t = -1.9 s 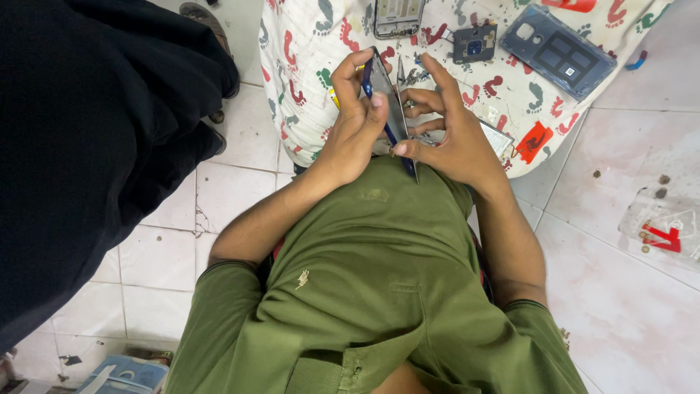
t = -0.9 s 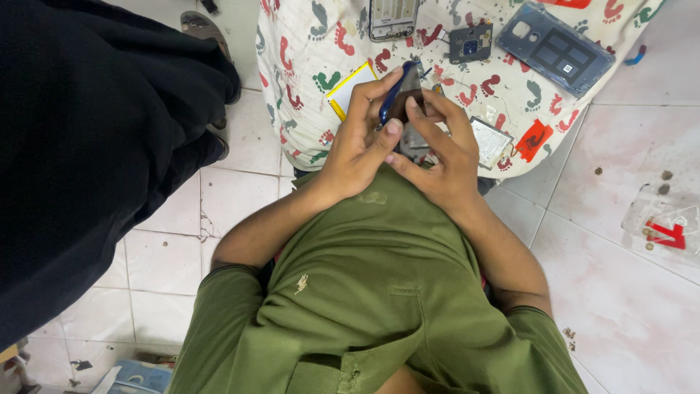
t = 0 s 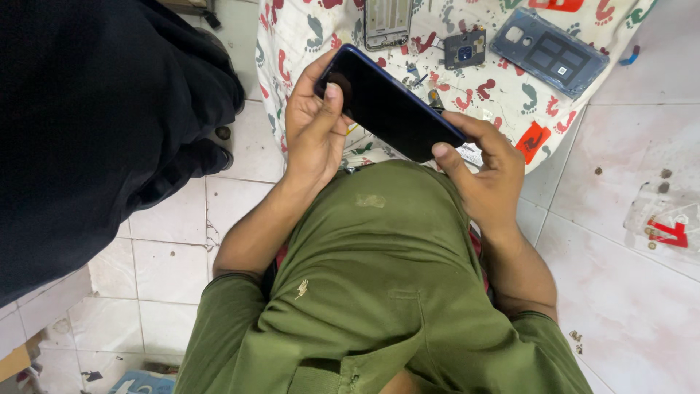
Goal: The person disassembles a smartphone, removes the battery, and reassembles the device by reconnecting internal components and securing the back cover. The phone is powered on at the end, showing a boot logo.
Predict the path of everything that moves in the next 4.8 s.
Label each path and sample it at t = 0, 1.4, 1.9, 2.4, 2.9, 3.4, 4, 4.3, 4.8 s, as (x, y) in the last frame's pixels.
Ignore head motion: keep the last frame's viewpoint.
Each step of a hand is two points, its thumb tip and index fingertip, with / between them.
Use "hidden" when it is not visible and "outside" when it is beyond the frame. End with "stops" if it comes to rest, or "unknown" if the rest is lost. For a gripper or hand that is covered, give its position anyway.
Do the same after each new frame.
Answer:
blue smartphone body with screen: (392, 106) (337, 121) (303, 118) (332, 120) (306, 113) (312, 115) (339, 113) (378, 117) (393, 146)
phone motherboard with flex cable: hidden (389, 124) (389, 124) (389, 124) (389, 124) (388, 127) (430, 144) (501, 176) (407, 120)
small black speaker module: (435, 101) (435, 101) (436, 115) (458, 111) (458, 136) (454, 135) (448, 133) stops
small charging board with antenna wire: hidden (426, 116) (426, 116) (426, 116) (426, 116) (427, 118) (428, 122) (451, 266) hidden
left hand: (336, 89)/(339, 54) (273, 92)/(345, 56) (233, 101)/(302, 69) (268, 99)/(343, 83) (235, 93)/(310, 70) (243, 100)/(315, 77) (281, 84)/(361, 82) (327, 77)/(405, 82) (365, 93)/(428, 118)
right hand: (433, 145)/(446, 115) (441, 121)/(446, 109) (431, 131)/(443, 112) (469, 121)/(462, 114) (460, 145)/(459, 136) (381, 150)/(385, 111) (449, 160)/(459, 128) (520, 193)/(538, 163) (428, 129)/(448, 116)

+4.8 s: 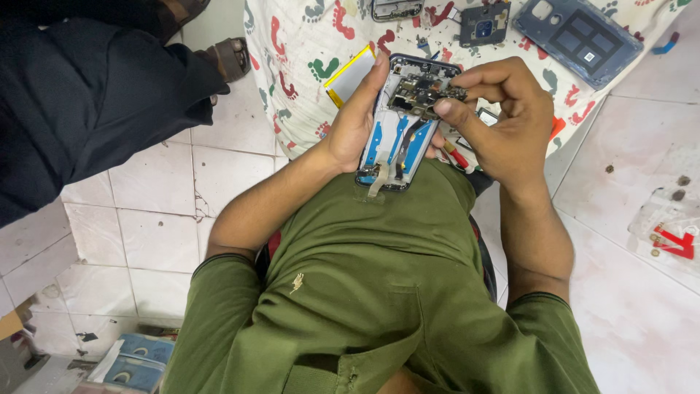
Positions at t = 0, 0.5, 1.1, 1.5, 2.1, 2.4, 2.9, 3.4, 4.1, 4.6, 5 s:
blue smartphone body with screen: (402, 123) (408, 120) (406, 117) (407, 120) (407, 124) (408, 129) (410, 134) (408, 136) (413, 135) (405, 131) (407, 137)
phone motherboard with flex cable: (424, 94) (453, 140) (524, 195) (453, 122) (426, 92) (431, 97) (429, 112) (431, 116) (436, 117) (427, 106) (423, 110)
left hand: (374, 58)/(444, 91) (391, 66)/(445, 91) (407, 104)/(445, 92) (399, 77)/(451, 103) (382, 70)/(443, 93) (412, 95)/(441, 111) (415, 111)/(432, 114) (398, 104)/(433, 115) (398, 97)/(438, 119) (393, 89)/(430, 91) (406, 80)/(425, 70)
right hand: (443, 104)/(468, 90) (471, 133)/(493, 108) (553, 180)/(561, 150) (478, 116)/(496, 108) (434, 102)/(463, 89) (429, 105)/(461, 87) (435, 112)/(455, 96) (415, 141)/(460, 100) (423, 148)/(460, 103) (421, 137)/(447, 96) (430, 130)/(435, 98)

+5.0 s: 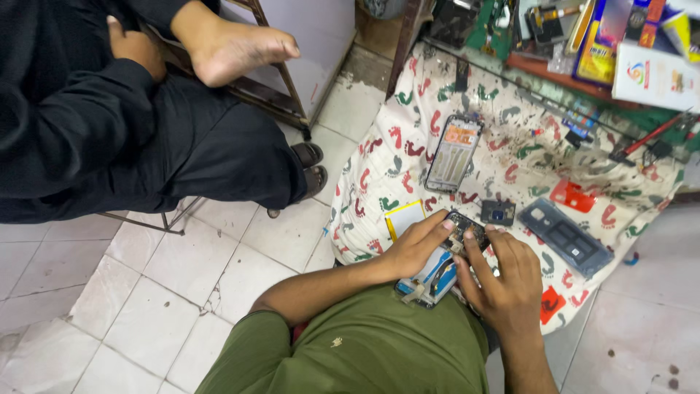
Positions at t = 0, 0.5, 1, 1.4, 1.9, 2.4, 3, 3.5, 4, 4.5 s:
blue smartphone body with screen: (442, 259) (441, 252) (443, 251) (451, 252) (458, 259) (458, 262) (456, 255) (454, 256) stops
phone motherboard with flex cable: (465, 233) (460, 224) (464, 229) (468, 232) (473, 244) stops
left hand: (448, 225)/(459, 225) (450, 217)/(461, 211) (451, 219)/(459, 223) (454, 219)/(458, 226) (462, 230)/(457, 240) (465, 234)/(460, 241) (452, 226)/(458, 223) (450, 242)/(456, 235) (448, 245)/(452, 240) (450, 245)/(462, 233)
right hand: (459, 257)/(469, 235) (462, 248)/(464, 232) (471, 243)/(476, 232) (472, 247)/(470, 230) (485, 245)/(492, 230) (484, 250)/(490, 237) (464, 253)/(497, 227) (459, 254)/(466, 237) (463, 258)/(469, 240) (459, 260)/(466, 240)

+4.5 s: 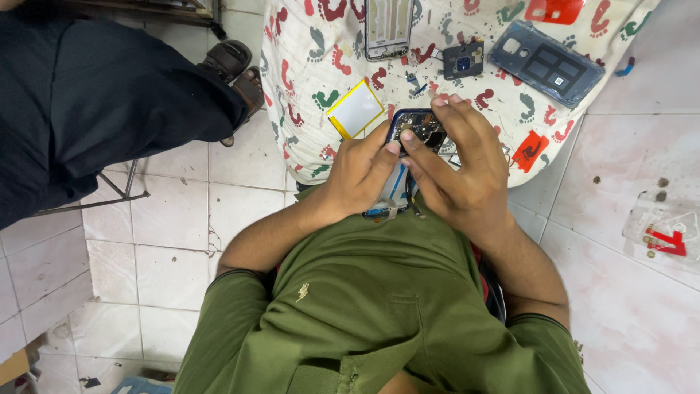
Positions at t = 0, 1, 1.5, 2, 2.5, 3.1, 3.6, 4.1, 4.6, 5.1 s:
blue smartphone body with screen: (405, 161) (409, 162) (387, 144) (373, 126) (376, 126) (366, 111) (368, 110) (367, 106) (383, 113) (429, 175)
phone motherboard with flex cable: (420, 131) (418, 134) (391, 106) (371, 86) (379, 91) (354, 76) (355, 76) (349, 73) (345, 94) (401, 213)
small charging board with antenna wire: hidden hidden hidden (426, 175) (485, 190) (415, 169) (407, 165) (409, 155) (443, 134) (441, 130)
left hand: (392, 143)/(406, 120) (398, 142)/(406, 124) (378, 114)/(387, 99) (358, 99)/(366, 81) (366, 102)/(376, 88) (344, 98)/(348, 68) (346, 101)/(352, 80) (341, 98)/(346, 76) (339, 113)/(343, 99) (418, 135)/(428, 104)
right hand: (407, 158)/(405, 134) (437, 151)/(450, 116) (427, 165)/(420, 139) (428, 166)/(425, 144) (485, 177)/(466, 159) (428, 172)/(439, 132) (416, 170)/(431, 147) (413, 149)/(430, 141) (442, 133)/(454, 111) (447, 140)/(454, 123)

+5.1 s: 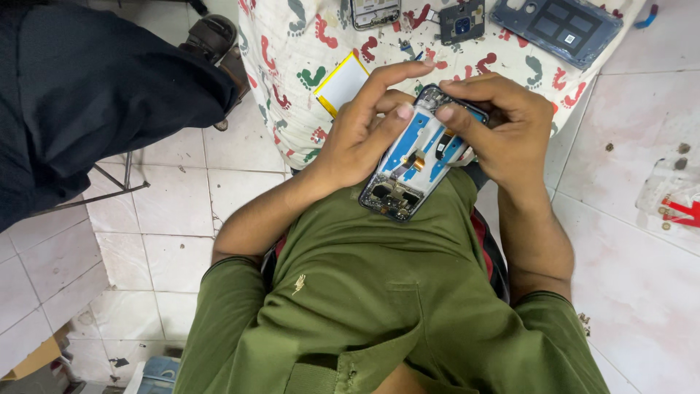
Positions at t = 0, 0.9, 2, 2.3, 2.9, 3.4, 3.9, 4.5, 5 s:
blue smartphone body with screen: (422, 153) (404, 160) (337, 144) (338, 144) (391, 142) (390, 146) stops
phone motherboard with flex cable: (393, 197) (386, 202) (346, 191) (347, 191) (364, 189) (366, 191) (360, 193) (357, 185) (357, 183)
small charging board with antenna wire: (434, 101) (412, 115) (322, 98) (323, 98) (397, 103) (404, 103) (396, 114) (393, 118) (391, 121)
left hand: (406, 110)/(417, 72) (402, 124)/(403, 95) (308, 102)/(311, 83) (310, 103)/(313, 82) (388, 121)/(390, 107) (396, 131)/(399, 113) (383, 119)/(384, 105) (369, 122)/(377, 98) (373, 115)/(366, 81)
right hand: (442, 112)/(450, 91) (427, 132)/(436, 119) (402, 56)/(405, 42) (412, 57)/(415, 50) (440, 101)/(447, 89) (408, 135)/(413, 120) (402, 135)/(419, 102) (404, 139)/(417, 107) (403, 143)/(417, 111)

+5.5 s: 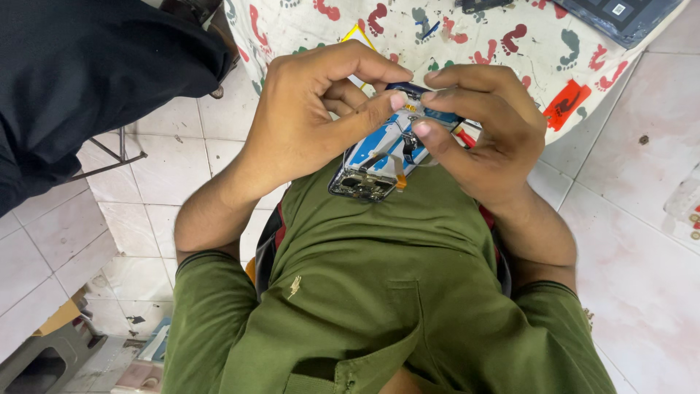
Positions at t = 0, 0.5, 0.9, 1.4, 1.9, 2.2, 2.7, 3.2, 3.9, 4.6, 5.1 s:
blue smartphone body with screen: (394, 142) (392, 144) (390, 146) (393, 147) (395, 148) (401, 149) (423, 154) (424, 158) (410, 150) stops
phone motherboard with flex cable: (362, 185) (362, 187) (360, 187) (364, 188) (364, 189) (367, 192) hidden hidden hidden (380, 189) hidden
small charging board with antenna wire: (409, 108) (407, 105) (408, 105) (412, 105) (414, 108) (411, 116) hidden hidden (408, 128) (408, 121) (416, 127)
left hand: (396, 100)/(398, 81) (393, 100)/(400, 80) (401, 108)/(401, 86) (400, 104)/(404, 92) (395, 107)/(409, 87) (387, 122)/(402, 101) (402, 149)/(422, 126) (402, 152)/(420, 126) (397, 135)/(400, 104) (401, 133)/(404, 102) (405, 139)/(409, 111)
right hand: (420, 125)/(437, 101) (411, 112)/(424, 99) (412, 114)/(426, 104) (410, 119)/(428, 104) (418, 111)/(431, 107) (420, 123)/(429, 116) (430, 148)/(478, 102) (426, 149)/(460, 111) (420, 148)/(452, 107) (418, 130)/(432, 121) (415, 129)/(436, 126)

